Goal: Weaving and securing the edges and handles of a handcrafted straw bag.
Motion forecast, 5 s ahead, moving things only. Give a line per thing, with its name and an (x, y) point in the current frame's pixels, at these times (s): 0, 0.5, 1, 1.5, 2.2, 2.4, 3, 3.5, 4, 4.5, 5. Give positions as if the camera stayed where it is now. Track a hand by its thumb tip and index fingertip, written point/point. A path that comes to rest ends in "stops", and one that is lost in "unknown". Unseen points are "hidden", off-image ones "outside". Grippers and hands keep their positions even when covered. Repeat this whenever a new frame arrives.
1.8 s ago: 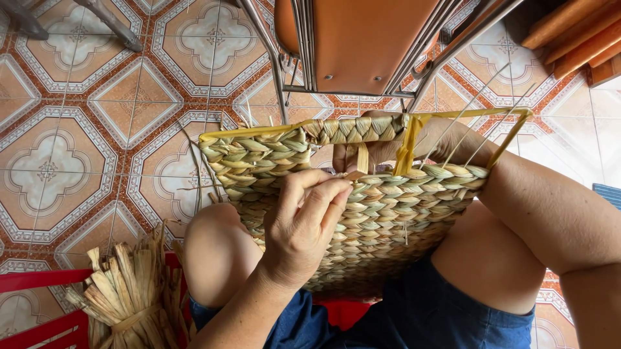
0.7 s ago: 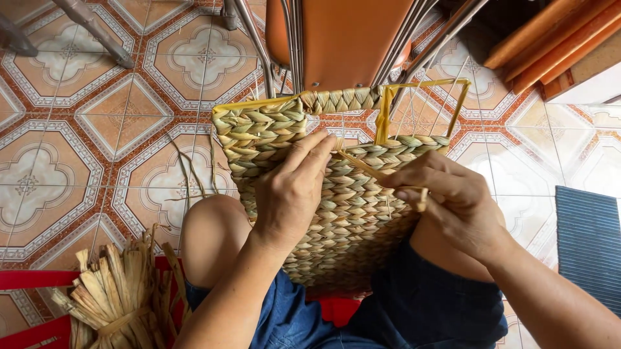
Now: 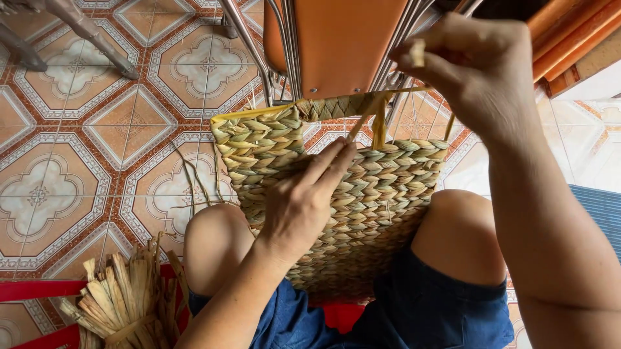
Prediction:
woven straw bag: (335, 194) (334, 190) (337, 190) (338, 186) (337, 187) (341, 184) (340, 184) (338, 195) (334, 205) (325, 196) (322, 205)
short straw strand: (374, 109) (357, 131) (351, 124) (347, 133) (360, 151) (358, 149) (338, 132) (342, 134) (347, 135) hidden hidden
left hand: (322, 170)/(349, 148) (335, 157)/(347, 143) (342, 145)/(338, 160) (350, 153)/(345, 154) (348, 161)/(335, 145) (350, 158)/(333, 144) (338, 149)/(344, 148) (338, 147)/(344, 151) (343, 146)/(345, 159) (333, 140)/(328, 141) (332, 141)/(327, 146)
right hand: (426, 40)/(424, 44) (370, 137)/(342, 119) (367, 72)/(362, 70) (380, 103)/(363, 95) (362, 139)/(358, 122) (352, 142)/(347, 133) (353, 143)/(341, 138) (356, 147)/(341, 141) (478, 104)/(459, 115) (345, 168)/(352, 163) (341, 186)/(338, 172)

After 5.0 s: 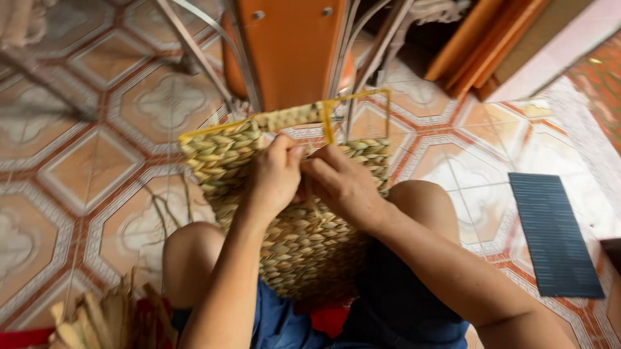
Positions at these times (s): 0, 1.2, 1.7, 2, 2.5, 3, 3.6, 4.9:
woven straw bag: (296, 204) (303, 195) (305, 190) (304, 189) (302, 189) (302, 192) (302, 193) (303, 198)
short straw strand: hidden (313, 135) (306, 102) (313, 129) (315, 136) (313, 146) (314, 133) (348, 165)
left hand: (298, 145)/(294, 150) (304, 143)/(306, 159) (310, 143)/(315, 156) (307, 151)/(315, 153) (324, 157)/(319, 154) (322, 156)/(306, 152) (308, 141)/(310, 156) (311, 156)/(309, 146)
right hand: (311, 182)/(306, 169) (328, 135)/(304, 126) (310, 107)/(314, 99) (327, 119)/(305, 113) (325, 126)/(314, 121) (333, 141)/(322, 134) (376, 43)/(370, 38) (347, 160)/(344, 157)

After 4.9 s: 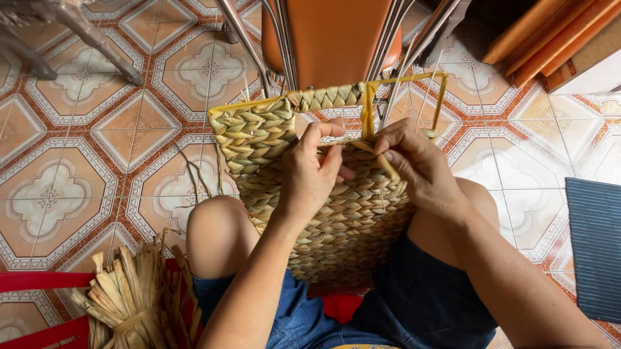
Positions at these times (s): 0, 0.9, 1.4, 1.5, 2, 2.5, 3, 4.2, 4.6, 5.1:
short straw strand: (380, 160) (364, 95) (372, 109) (365, 120) (349, 125) (348, 121) (352, 127) (357, 119) (358, 121) (377, 159)
left hand: (341, 146)/(340, 135) (352, 134)/(351, 145) (346, 133)/(347, 149) (345, 133)/(348, 150) (348, 132)/(348, 151) (347, 131)/(348, 150) (364, 145)/(357, 145) (353, 129)/(354, 144) (352, 129)/(354, 145) (352, 139)/(352, 145)
right hand: (380, 155)/(377, 151) outside/(415, 6) (385, 95)/(337, 109) (376, 122)/(338, 120) (356, 123)/(331, 103) (357, 94)/(344, 80) (367, 109)/(354, 105) (407, 51)/(401, 54) (364, 158)/(378, 136) (412, 202)/(421, 205)

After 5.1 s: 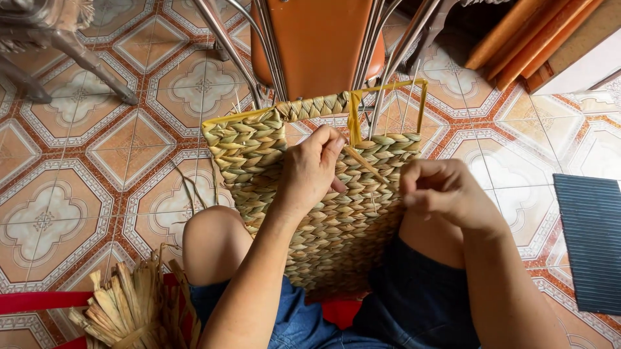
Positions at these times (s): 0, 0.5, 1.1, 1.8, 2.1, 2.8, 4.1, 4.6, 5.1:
woven straw bag: (318, 194) (323, 195) (320, 196) (323, 200) (310, 195) (332, 173) (348, 157) (355, 153) (362, 138)
tied bundle of dried straw: (128, 315) (128, 315) (128, 315) (128, 315) (128, 315) (128, 315) (164, 344) outside outside
short straw strand: (365, 164) (386, 153) (363, 142) (357, 131) (363, 126) (376, 117) (399, 95) hidden hidden
left hand: (339, 145)/(341, 151) (339, 151)/(345, 145) (343, 144)/(351, 129) (347, 144)/(356, 134) (342, 140)/(350, 132) (127, 215)/(126, 201) (171, 326)/(129, 324) outside (143, 321)/(93, 303)
right hand: (401, 204)/(410, 206) (387, 163)/(372, 160) (381, 116)/(371, 109) (367, 138)/(367, 125) (364, 140)/(371, 138) (393, 132)/(393, 128) (412, 114)/(408, 117) (411, 108)/(412, 122) (421, 92)/(421, 102)

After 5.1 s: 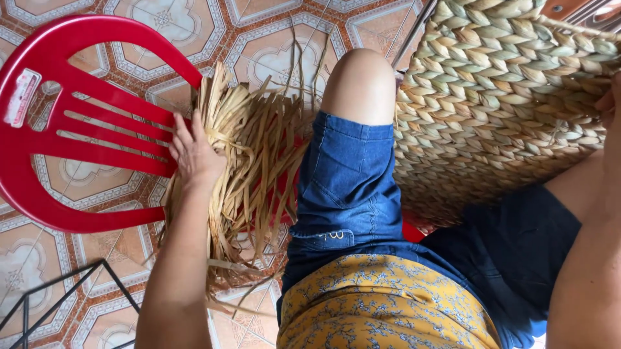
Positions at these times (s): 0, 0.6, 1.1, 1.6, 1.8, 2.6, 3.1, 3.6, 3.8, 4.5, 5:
woven straw bag: (500, 111) (506, 104) (619, 82) (495, 92) (502, 93) (516, 94) (506, 101) (516, 99) (510, 97) (549, 89) (525, 95)
tied bundle of dried straw: (215, 179) (443, 30) stops
short straw strand: hidden outside (604, 89) (604, 89) (604, 89) (604, 89) (604, 89) hidden hidden hidden hidden
long straw strand: hidden (250, 127) (492, 152) outside outside outside outside outside outside outside outside
left hand: (219, 152)/(193, 110) (252, 125)/(251, 128) (557, 101)/(559, 79) (566, 94)/(609, 78) (577, 89)/(595, 79) (574, 62)/(591, 43) (560, 52)/(545, 47) (551, 94)/(539, 83) (616, 124)/(607, 116) outside (606, 70)/(620, 70)
right hand: (613, 93)/(598, 105) outside (502, 152)/(507, 122) outside outside outside outside outside (607, 105)/outside (592, 124)/outside outside

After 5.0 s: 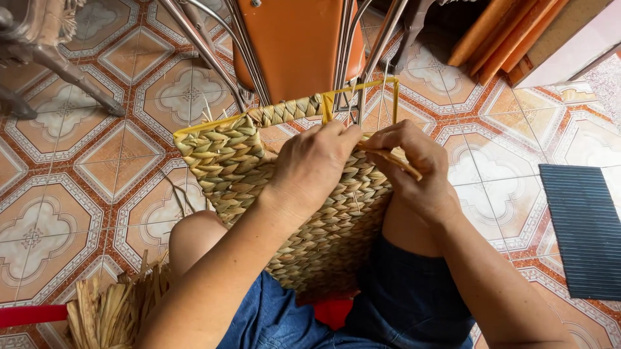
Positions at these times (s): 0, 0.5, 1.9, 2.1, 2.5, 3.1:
long straw strand: (388, 155) (374, 146) (404, 87) (388, 77) (387, 140) (406, 132)
left hand: (342, 141)/(351, 134) (338, 138)/(336, 129) (350, 133)/(345, 131) (349, 126)/(347, 122) (364, 129)/(370, 128) (366, 136)/(366, 112)
right hand: (374, 153)/(374, 145) (356, 148)/(354, 139) (366, 134)/(366, 112) (374, 122)/(371, 119) (395, 140)/(397, 129) (385, 156)/(386, 140)

